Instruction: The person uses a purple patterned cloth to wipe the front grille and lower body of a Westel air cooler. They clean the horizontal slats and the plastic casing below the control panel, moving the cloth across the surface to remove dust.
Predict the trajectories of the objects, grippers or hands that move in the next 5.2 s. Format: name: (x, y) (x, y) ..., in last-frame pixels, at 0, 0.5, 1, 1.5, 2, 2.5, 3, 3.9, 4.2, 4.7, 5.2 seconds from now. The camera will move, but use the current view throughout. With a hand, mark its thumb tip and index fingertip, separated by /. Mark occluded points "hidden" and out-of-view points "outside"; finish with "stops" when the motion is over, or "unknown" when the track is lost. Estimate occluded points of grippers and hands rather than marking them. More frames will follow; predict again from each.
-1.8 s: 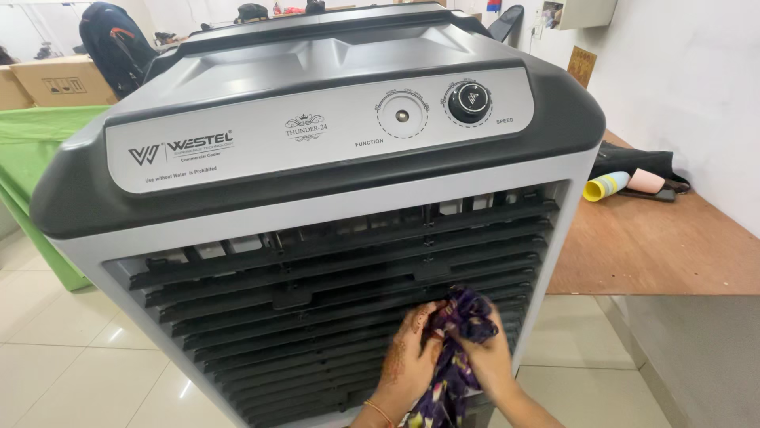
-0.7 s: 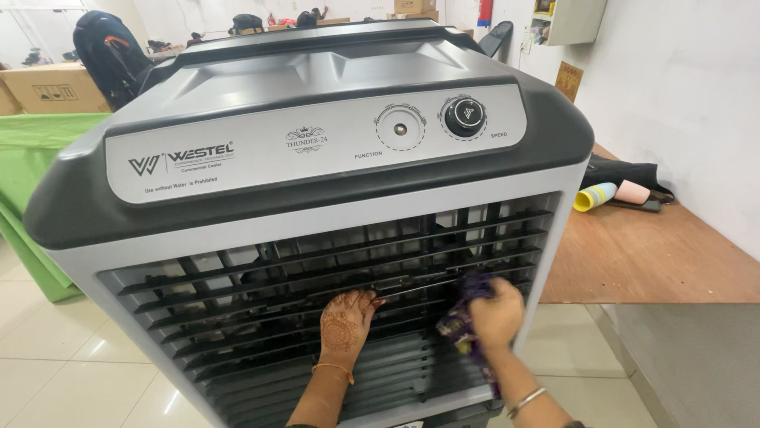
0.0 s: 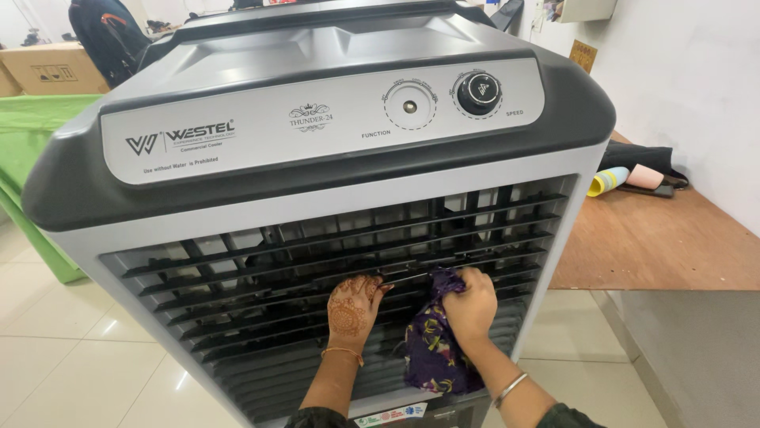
purple patterned cloth: (437, 335) (455, 324) (512, 301) (473, 325) (494, 322) (469, 328) (467, 331) (411, 332) (493, 298) (421, 320) (517, 337)
left hand: (386, 286)/(378, 280) (388, 285)/(378, 282) (384, 288)/(374, 284) (383, 287)/(371, 285) (380, 287)/(370, 282) (388, 290)/(374, 287) (403, 308)/(399, 299) (388, 301)/(380, 295) (389, 304)/(382, 299) (386, 305)/(380, 288) (391, 306)/(382, 304)
right hand: (454, 285)/(457, 277) (473, 285)/(483, 273) (522, 268)/(527, 261) (483, 304)/(467, 277) (500, 298)/(497, 276) (470, 301)/(464, 285) (471, 292)/(464, 281) (425, 301)/(427, 297) (508, 278)/(492, 279) (455, 294)/(446, 294) (545, 315)/(530, 310)

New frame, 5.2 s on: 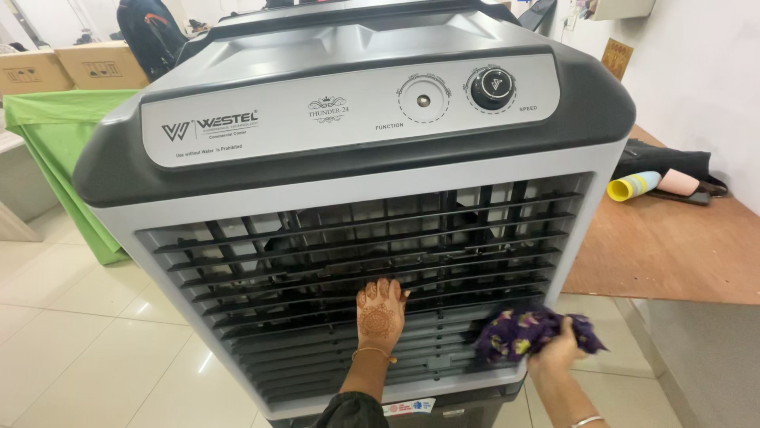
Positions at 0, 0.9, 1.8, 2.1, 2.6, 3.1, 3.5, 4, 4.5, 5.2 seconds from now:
purple patterned cloth: (530, 333) (482, 319) (424, 341) (508, 330) (477, 343) (451, 352) (511, 335) (488, 330) (451, 332) (437, 315)
left hand: (405, 295)/(396, 293) (406, 294)/(396, 291) (407, 293)/(396, 289) (406, 293)/(396, 292) (406, 293)/(395, 291) (408, 293)/(397, 290) (407, 291)/(395, 291) (407, 293)/(395, 293) (389, 312)/(386, 290) (383, 304)/(378, 300)
right hand: (559, 312)/(544, 307) (501, 306)/(500, 298) (433, 338)/(427, 334) (510, 312)/(502, 312) (486, 320)/(484, 316) (461, 328)/(455, 324) (520, 317)/(506, 313) (499, 315)/(491, 308) (459, 320)/(451, 316) (449, 306)/(450, 294)

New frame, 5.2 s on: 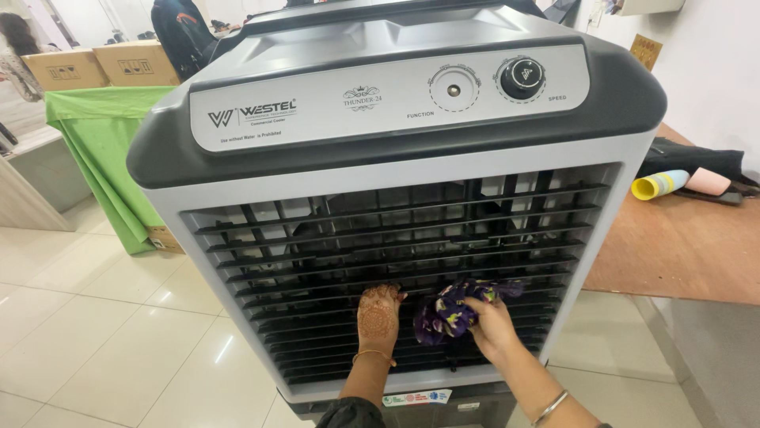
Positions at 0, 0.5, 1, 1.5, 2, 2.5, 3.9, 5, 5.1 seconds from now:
purple patterned cloth: (456, 308) (487, 305) (532, 297) (478, 320) (561, 283) (522, 251) (522, 253) (527, 250) (561, 245)
black cooler grille slats: (406, 264) (404, 264) (403, 262) (399, 263) (387, 263) (395, 261) stops
left hand: (402, 294)/(397, 291) (401, 296)/(396, 289) (402, 296)/(394, 290) (403, 296)/(396, 291) (411, 297)/(393, 295) (401, 304)/(400, 293) (403, 252)/(394, 249) (414, 253)/(395, 251) (412, 253)/(395, 252)
right hand: (468, 300)/(469, 288) (505, 278)/(501, 275) (555, 271)/(541, 264) (487, 294)/(488, 284) (550, 278)/(566, 265) (503, 264)/(511, 235) (515, 261)/(502, 246) (518, 253)/(509, 238) (549, 251)/(545, 232)

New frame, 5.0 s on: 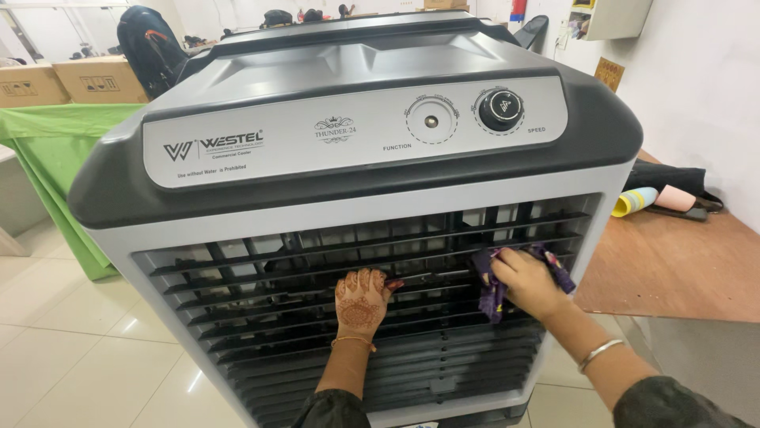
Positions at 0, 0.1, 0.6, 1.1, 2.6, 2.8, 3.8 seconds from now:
purple patterned cloth: (513, 276) (546, 270) (503, 274) (532, 271) (256, 263) (178, 273) (209, 272)
left hand: (399, 283)/(380, 281) (397, 283)/(379, 282) (397, 282)/(379, 280) (408, 296)/(380, 269) (280, 278)/(284, 246) (191, 303)/(189, 264) (238, 307)/(218, 259)
right hand: (504, 279)/(495, 265) (535, 275)/(530, 257) (470, 287)/(464, 265) (528, 282)/(540, 258) (380, 268)/(399, 231) (381, 282)/(400, 231) (389, 291)/(400, 226)

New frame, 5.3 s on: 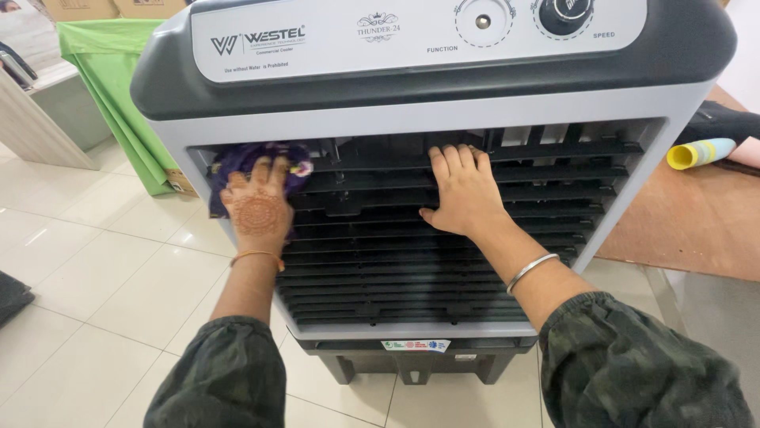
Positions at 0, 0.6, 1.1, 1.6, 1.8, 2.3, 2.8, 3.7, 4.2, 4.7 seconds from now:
purple patterned cloth: (259, 172) (221, 187) (267, 209) (324, 177) (321, 172) (316, 171) (283, 177) (296, 204) (328, 208) (393, 208)
black cooler grille slats: (418, 212) (420, 219) (418, 217) (424, 216) (431, 216) (440, 207) (441, 213) (440, 214) (438, 212) (432, 213)
left hand: (281, 204)/(278, 158) (242, 217)/(216, 178) (278, 214)/(258, 195) (337, 187)/(327, 153) (336, 183)/(331, 153) (325, 184)/(323, 159) (299, 190)/(290, 164) (331, 213)/(318, 187) (366, 218)/(368, 187) (434, 202)/(436, 183)
right hand: (421, 214)/(436, 147) (422, 215)/(439, 147) (422, 215)/(438, 147) (425, 216)/(441, 145) (426, 214)/(441, 147) (429, 208)/(451, 157) (433, 205)/(457, 158) (430, 208)/(453, 153) (431, 209)/(450, 152) (456, 205)/(450, 153)

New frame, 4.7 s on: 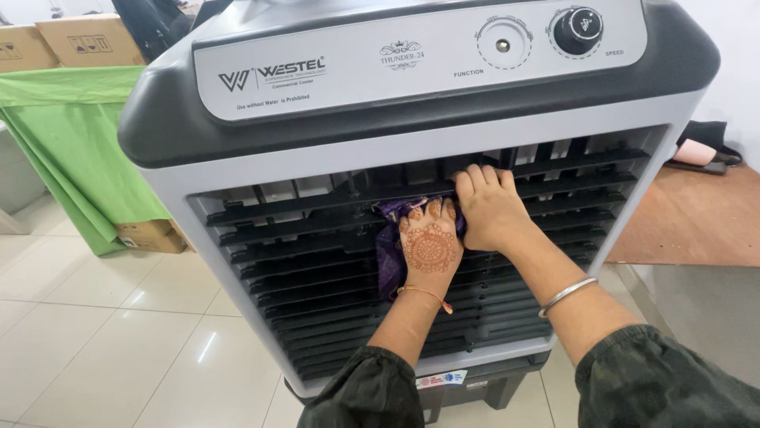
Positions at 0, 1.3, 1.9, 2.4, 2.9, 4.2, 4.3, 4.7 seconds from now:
purple patterned cloth: (406, 235) (419, 231) (487, 306) (499, 237) (422, 244) (460, 282) (488, 282) (400, 298)
black cooler grille slats: (442, 235) (433, 232) (438, 244) (432, 247) (438, 242) (446, 238) (443, 241) (440, 241)
left hand: (449, 224)/(447, 205) (461, 216)/(457, 207) (465, 262)/(473, 244) (350, 257)/(330, 238) (343, 250)/(331, 243) (349, 252)/(335, 246) stops
right hand: (471, 225)/(459, 174) (470, 220)/(454, 170) (470, 306)/(482, 251) (496, 257)/(490, 222) (400, 254)/(376, 226) (451, 300)/(434, 260) (472, 292)/(465, 251) (388, 311)/(390, 262)

